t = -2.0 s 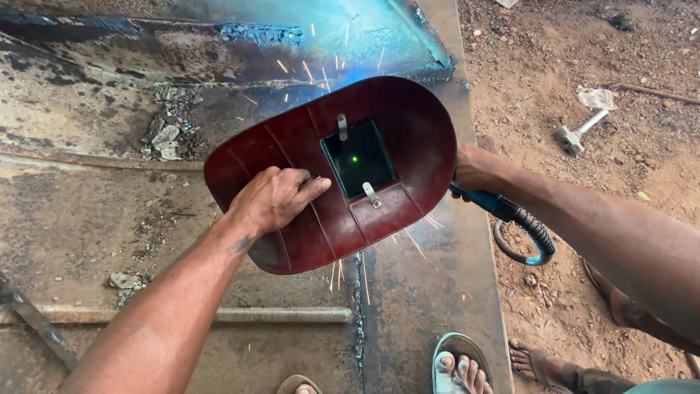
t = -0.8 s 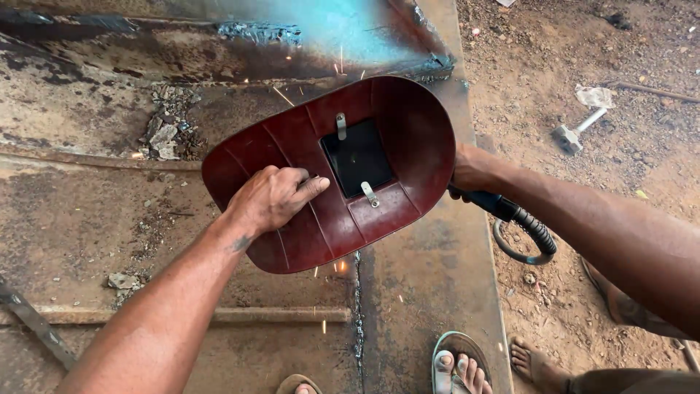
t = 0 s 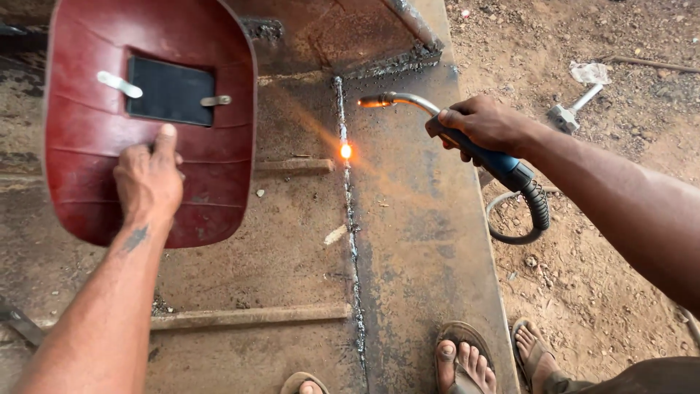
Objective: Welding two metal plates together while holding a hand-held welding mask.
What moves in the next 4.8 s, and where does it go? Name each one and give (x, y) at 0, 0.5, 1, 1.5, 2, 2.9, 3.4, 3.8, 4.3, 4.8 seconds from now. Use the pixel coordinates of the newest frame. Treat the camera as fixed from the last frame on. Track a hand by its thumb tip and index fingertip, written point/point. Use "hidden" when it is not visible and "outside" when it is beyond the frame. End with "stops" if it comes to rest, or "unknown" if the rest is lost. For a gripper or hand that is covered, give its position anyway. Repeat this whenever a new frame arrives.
dark red hand-held welding mask: (151, 120) (182, 114) (296, 178) (453, 128) (500, 84) (297, 123) (235, 146) (267, 99) (291, 113) (278, 96)
blue-handled welding torch with hose: (472, 146) (478, 142) (407, 147) hidden hidden (506, 133) (540, 183) (505, 183) (526, 195) (518, 221)
left hand: (167, 124)/(177, 165) (194, 121)/(204, 159) (306, 198)/(320, 214) (318, 75)/(322, 62) (220, 111)/(211, 140) (317, 170)/(306, 155) (257, 168)/(254, 170) (290, 121)/(283, 131) (305, 126)/(287, 161) (291, 113)/(283, 136)
right hand: (442, 114)/(441, 131) (442, 119)/(449, 140) (369, 134)/(378, 120) unknown

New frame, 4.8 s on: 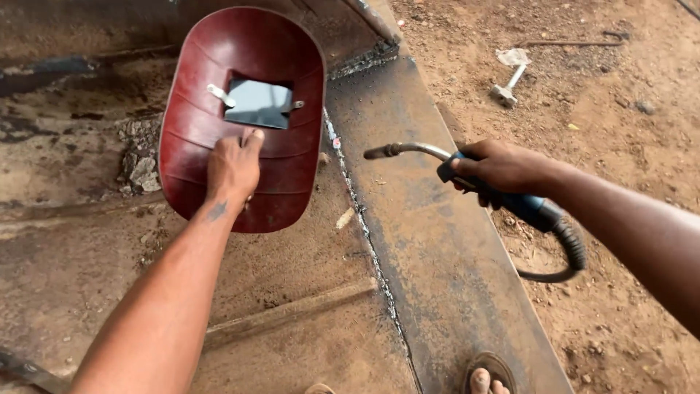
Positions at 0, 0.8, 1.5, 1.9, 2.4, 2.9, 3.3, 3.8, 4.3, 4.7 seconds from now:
dark red hand-held welding mask: (243, 120) (249, 141) (246, 150) (236, 152) (243, 156) (251, 157) (289, 162) (359, 170) stops
blue-handled welding torch with hose: (489, 188) (460, 170) (454, 171) (456, 166) (462, 167) (459, 172) (459, 171) (466, 179) stops
left hand: (259, 134)/(254, 158) (270, 144)/(259, 181) (268, 157)/(258, 186) (261, 157)/(255, 195) (264, 161)/(258, 200) (271, 163)/(265, 200) (301, 168)/(293, 198) (359, 183)/(338, 211) (362, 184)/(340, 208) (361, 186)/(339, 215)
right hand: (453, 164)/(455, 175) (431, 147)/(433, 161) (425, 148)/(429, 162) (427, 142)/(428, 155) (430, 144)/(430, 159) (427, 148)/(431, 163) (426, 148)/(430, 163) (428, 158)/(433, 163) stops

